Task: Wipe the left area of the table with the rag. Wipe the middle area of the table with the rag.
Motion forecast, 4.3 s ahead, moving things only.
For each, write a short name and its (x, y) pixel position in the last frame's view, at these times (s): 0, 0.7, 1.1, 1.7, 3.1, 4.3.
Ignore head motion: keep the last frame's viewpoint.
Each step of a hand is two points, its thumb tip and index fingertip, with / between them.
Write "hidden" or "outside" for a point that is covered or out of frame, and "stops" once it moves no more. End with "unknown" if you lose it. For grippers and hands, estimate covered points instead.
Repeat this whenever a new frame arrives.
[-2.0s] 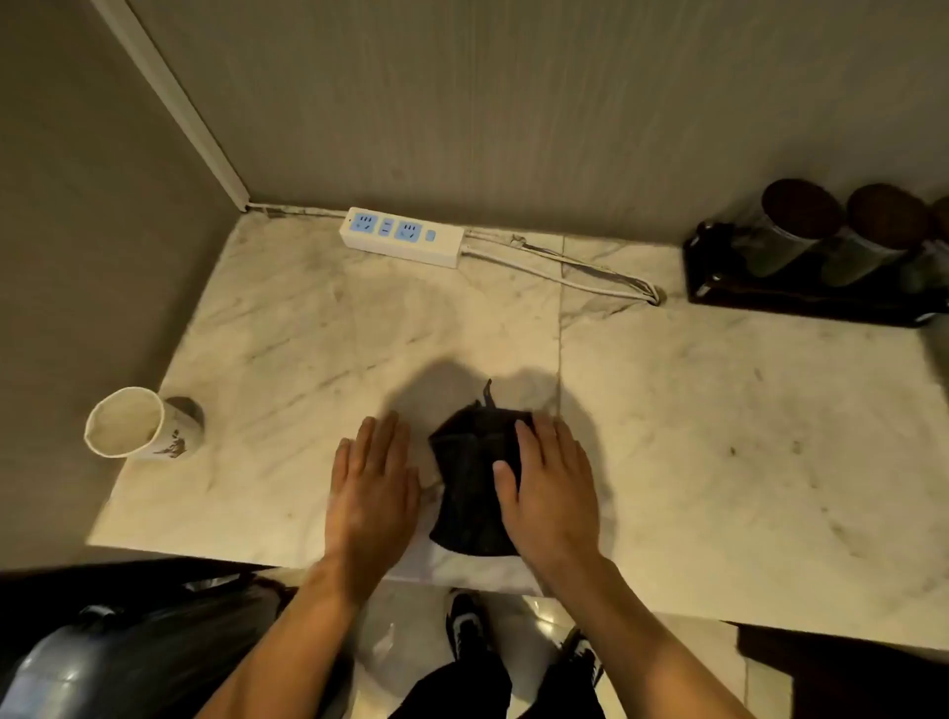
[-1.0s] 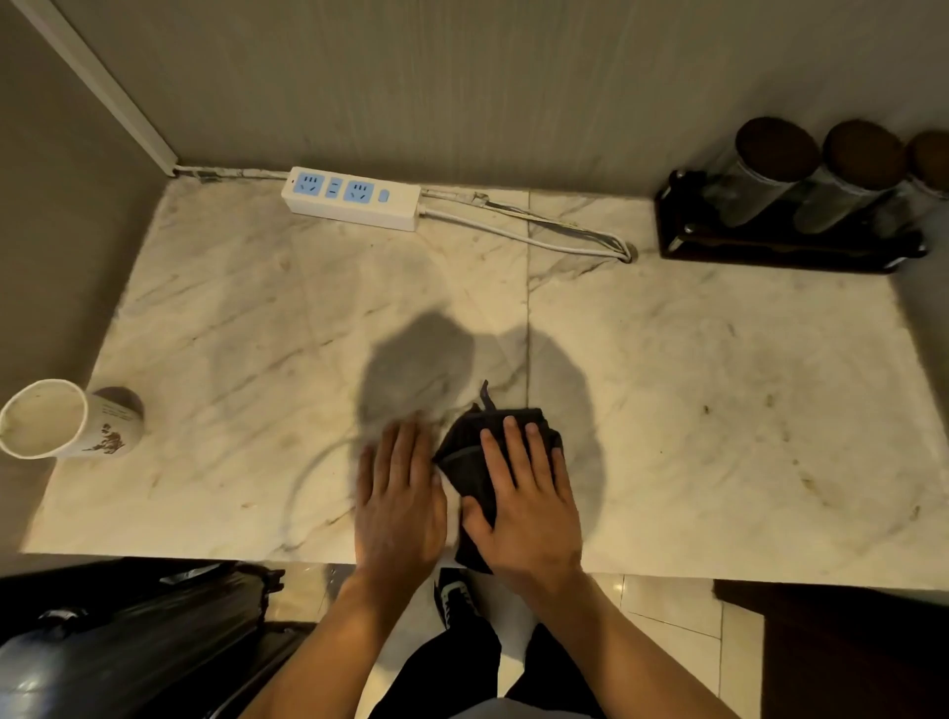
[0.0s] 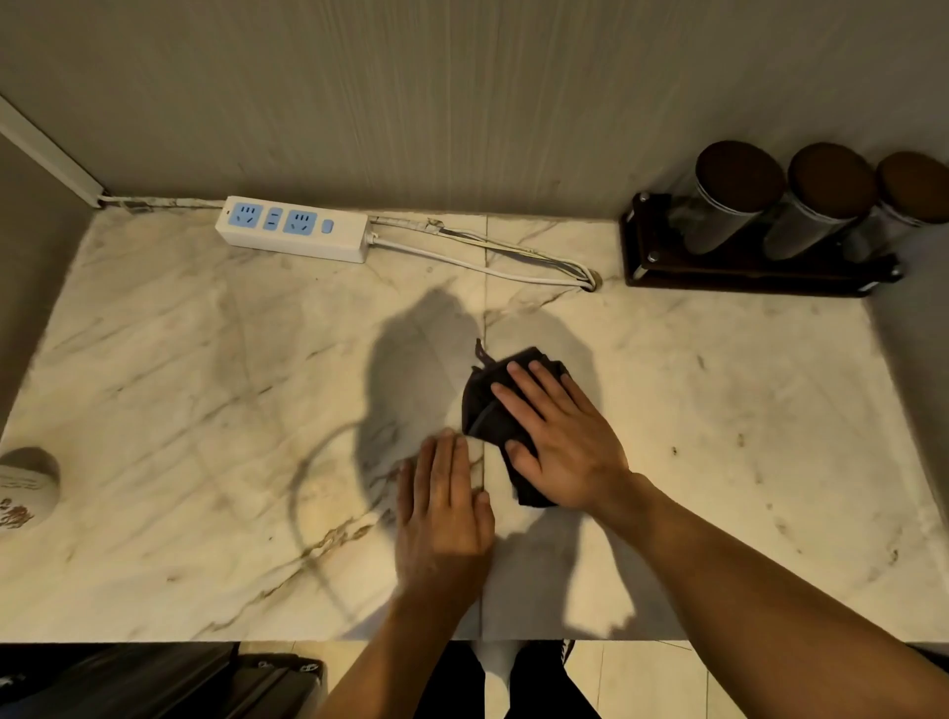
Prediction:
dark gray rag: (522, 420) (543, 342) (573, 347) (601, 418) (634, 542) (632, 354)
left hand: (475, 493)/(454, 448) (482, 493)/(460, 440) (483, 494)/(462, 443) (484, 493)/(459, 446) (516, 486)/(473, 450) (518, 485)/(471, 449)
right hand: (511, 440)/(500, 382) (519, 347)/(540, 299) (548, 345)/(578, 306) (573, 417)/(612, 378) (633, 572)/(602, 501) (605, 362)/(617, 309)

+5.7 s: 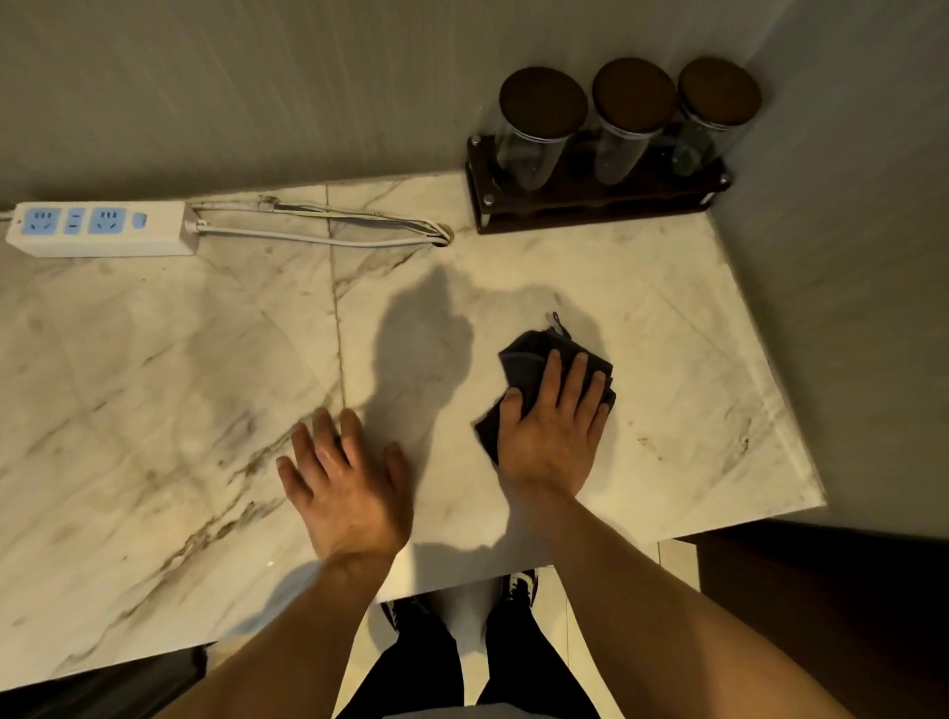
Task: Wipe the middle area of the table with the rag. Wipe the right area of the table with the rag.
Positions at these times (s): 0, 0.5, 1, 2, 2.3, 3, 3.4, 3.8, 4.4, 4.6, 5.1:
dark gray rag: (546, 397) (564, 472) (575, 470) (561, 294) (580, 279) (618, 322) (641, 400) (647, 461) (656, 468) (652, 449) (634, 348)
left hand: (390, 451)/(344, 422) (389, 449)/(341, 417) (437, 437)/(406, 398) (453, 435)/(411, 403) (455, 435)/(412, 403) (455, 437)/(415, 403) (456, 432)/(417, 397) (463, 436)/(420, 398) (478, 449)/(443, 406) stops
right hand: (519, 390)/(561, 355) (534, 471)/(563, 420) (570, 492)/(545, 433) (550, 302)/(543, 255) (556, 275)/(571, 235) (596, 318)/(632, 286) (619, 397)/(659, 363) (620, 457)/(651, 412) (653, 493)/(630, 432) (651, 470)/(627, 409) (627, 366)/(610, 316)

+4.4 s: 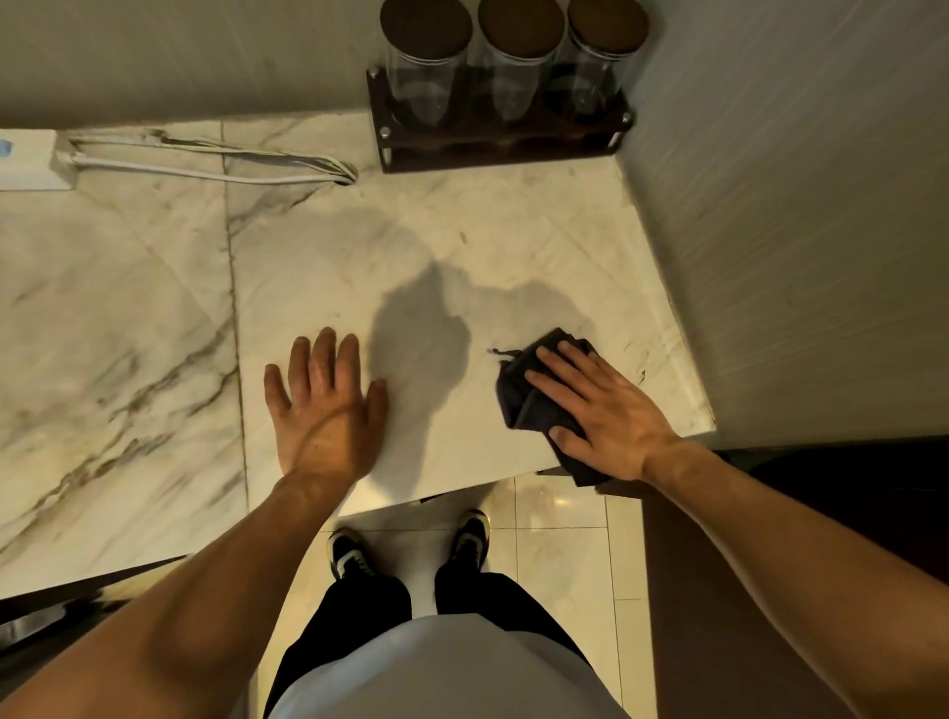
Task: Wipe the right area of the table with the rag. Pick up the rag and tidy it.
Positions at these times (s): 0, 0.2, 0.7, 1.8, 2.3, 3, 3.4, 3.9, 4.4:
dark gray rag: (556, 400) (553, 382) (539, 286) (580, 206) (602, 247) (625, 324) (643, 373) (664, 435) (652, 542)
left hand: (375, 384)/(343, 345) (373, 382)/(342, 342) (377, 383)/(344, 343) (376, 384)/(342, 343) (377, 384)/(344, 344) (377, 381)/(345, 338) (377, 383)/(345, 340) (388, 402)/(362, 357) (493, 471)/(480, 428)
right hand: (552, 425)/(532, 367) (552, 403)/(529, 345) (530, 304)/(517, 256) (546, 199)/(598, 176) (584, 242)/(621, 217) (612, 320)/(650, 294) (633, 368)/(670, 343) (661, 437)/(694, 409) (649, 513)/(629, 496)

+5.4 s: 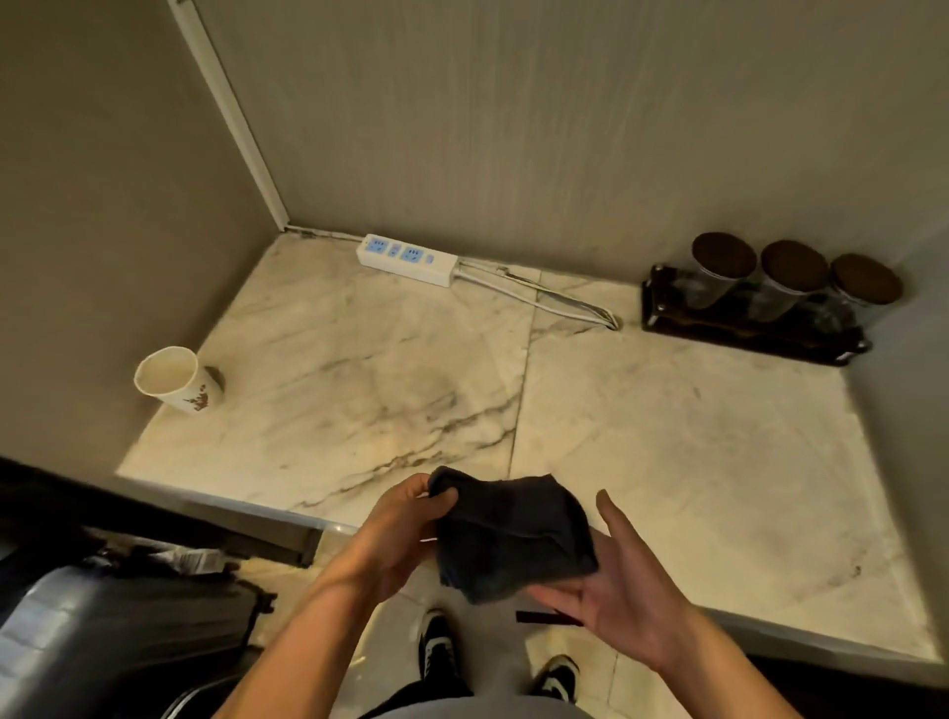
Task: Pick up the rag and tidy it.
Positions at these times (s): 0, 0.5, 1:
dark gray rag: (509, 534) (449, 460) (457, 465)
left hand: (455, 498)/(461, 491) (416, 488)/(422, 467) (418, 478)/(408, 458)
right hand: (568, 501)/(531, 510) (486, 433)/(472, 416) (490, 426)/(488, 413)

